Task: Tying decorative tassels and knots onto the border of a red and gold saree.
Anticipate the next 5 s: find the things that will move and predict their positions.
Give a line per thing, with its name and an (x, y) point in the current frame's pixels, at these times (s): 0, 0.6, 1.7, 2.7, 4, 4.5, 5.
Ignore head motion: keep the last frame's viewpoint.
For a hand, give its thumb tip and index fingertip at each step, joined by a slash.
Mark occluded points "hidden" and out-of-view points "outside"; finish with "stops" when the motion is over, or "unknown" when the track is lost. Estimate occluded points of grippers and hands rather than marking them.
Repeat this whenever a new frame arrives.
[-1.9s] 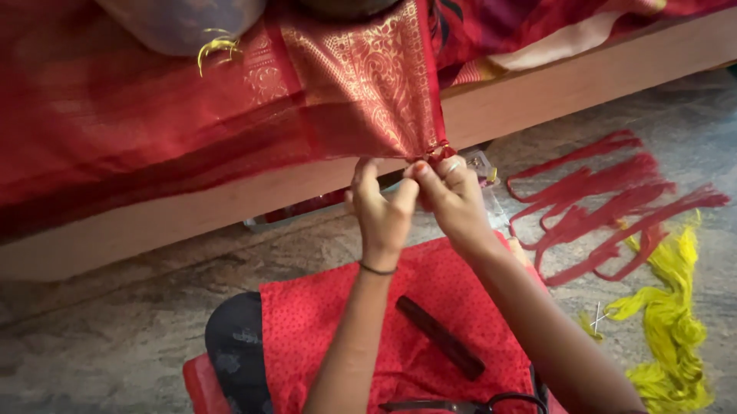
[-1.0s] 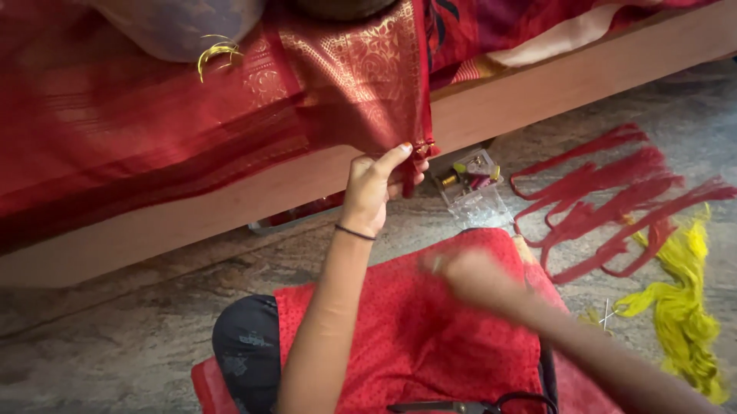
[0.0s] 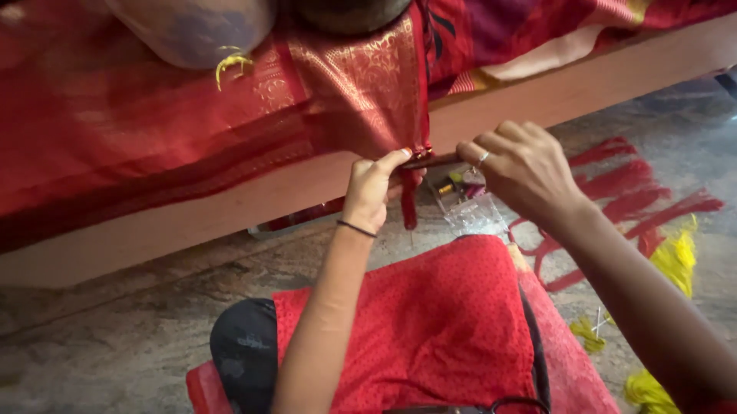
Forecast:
dark red comb: (438, 160) (451, 173) (424, 360) stops
red and gold saree: (253, 103) (259, 109) (260, 111) (252, 116) (250, 122) stops
red thread tassel: (409, 199) (408, 191) (419, 199) (417, 184) hidden (411, 197) (408, 199)
left hand: (403, 153)/(414, 158) (412, 157)/(416, 158) (417, 184)/(417, 179) (418, 172)/(414, 175) stops
right hand: (486, 158)/(464, 150) (467, 176)/(448, 167) (421, 165)/(410, 174) (442, 157)/(435, 130) (419, 366)/(425, 367) unknown

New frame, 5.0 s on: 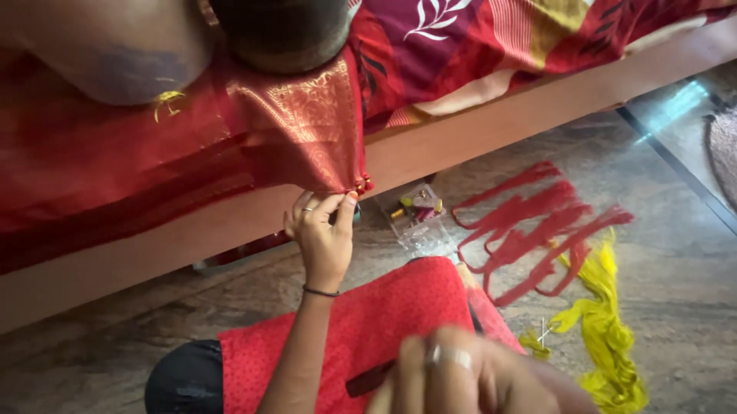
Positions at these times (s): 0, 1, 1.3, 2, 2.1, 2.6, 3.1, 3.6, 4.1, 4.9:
red thread tassel: (351, 220) (347, 224) (346, 220) (334, 234) (339, 233) (339, 224) (338, 212) (341, 211) (338, 221) (347, 211)
gold thread strand: hidden hidden hidden (387, 152) (358, 165) (309, 232) (334, 205) (343, 203) (336, 202) (344, 201)
left hand: (355, 196)/(352, 199) (345, 201)/(342, 207) (342, 205)/(347, 210) (337, 211)/(351, 213) (340, 211)/(351, 214) (344, 209)/(347, 207) (337, 207)/(347, 207) (342, 210)/(351, 206) stops
right hand: outside (442, 289)/(435, 282) (406, 261)/(413, 260) (348, 206)/(351, 201) (351, 205)/(351, 200) (319, 185)/(324, 180) (347, 203)/(338, 194) (349, 210)/(343, 194) (362, 215)/(348, 208) (357, 195)/(356, 152)

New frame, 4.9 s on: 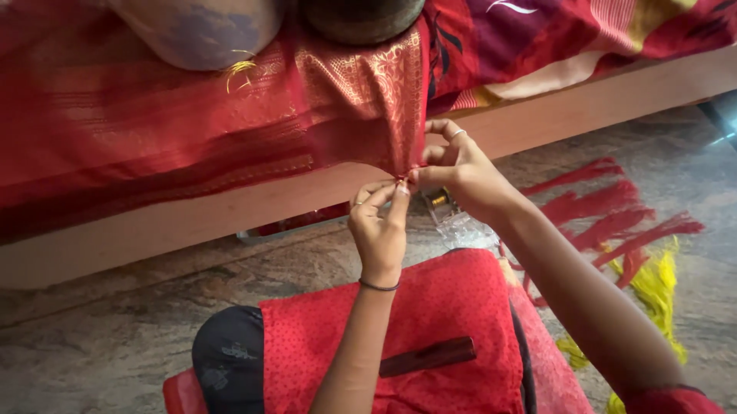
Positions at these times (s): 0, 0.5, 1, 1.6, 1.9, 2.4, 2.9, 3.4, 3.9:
red thread tassel: (403, 191) (403, 187) (399, 193) (392, 203) (392, 203) (402, 184) (407, 200) (428, 196) (422, 195)
gold thread strand: (402, 181) (405, 177) (400, 183) (393, 182) (386, 179) (404, 179) (406, 176) (401, 195) (395, 197)
left hand: (403, 188)/(409, 185) (402, 188)/(409, 187) (399, 190)/(409, 192) (404, 192)/(406, 191) (400, 191)/(395, 188) (404, 185)/(412, 185) (425, 182)/(412, 183) (428, 184)/(427, 194) (421, 183)/(417, 193)
right hand: (418, 175)/(418, 129) (431, 180)/(428, 170) (418, 187)/(410, 177) (414, 181)/(405, 171) (379, 175)/(387, 167) (416, 185)/(410, 172) (432, 195)/(416, 180) (435, 170)/(437, 130) (439, 186)/(430, 171)

